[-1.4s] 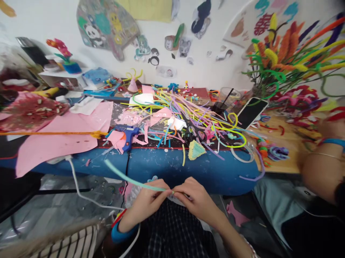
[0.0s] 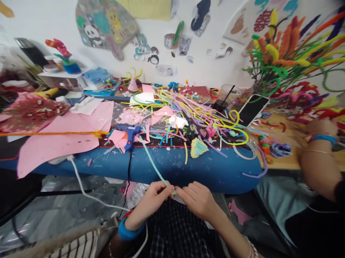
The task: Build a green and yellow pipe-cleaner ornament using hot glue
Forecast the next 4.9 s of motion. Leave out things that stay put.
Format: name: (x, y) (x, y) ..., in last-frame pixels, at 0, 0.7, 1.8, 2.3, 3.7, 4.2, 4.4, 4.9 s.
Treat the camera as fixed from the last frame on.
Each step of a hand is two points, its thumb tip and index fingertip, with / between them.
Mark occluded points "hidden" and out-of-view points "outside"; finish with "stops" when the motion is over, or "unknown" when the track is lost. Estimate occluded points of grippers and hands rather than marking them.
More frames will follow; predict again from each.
mint green pipe cleaner: (155, 167) (136, 185) (141, 186) (135, 196) (136, 192) (135, 195) (143, 178) (145, 182)
left hand: (174, 185)/(172, 198) (172, 184)/(170, 197) (172, 186)/(169, 199) (171, 188)/(170, 200) (169, 190)/(169, 198) (169, 192)/(166, 201) (168, 187)/(167, 197) (168, 187)/(167, 198)
right hand: (181, 196)/(175, 193) (179, 193)/(173, 192) (174, 195)/(173, 202) (176, 193)/(174, 202) (174, 195)/(171, 202) (172, 196)/(171, 212) (177, 198)/(170, 196) (174, 197)/(172, 199)

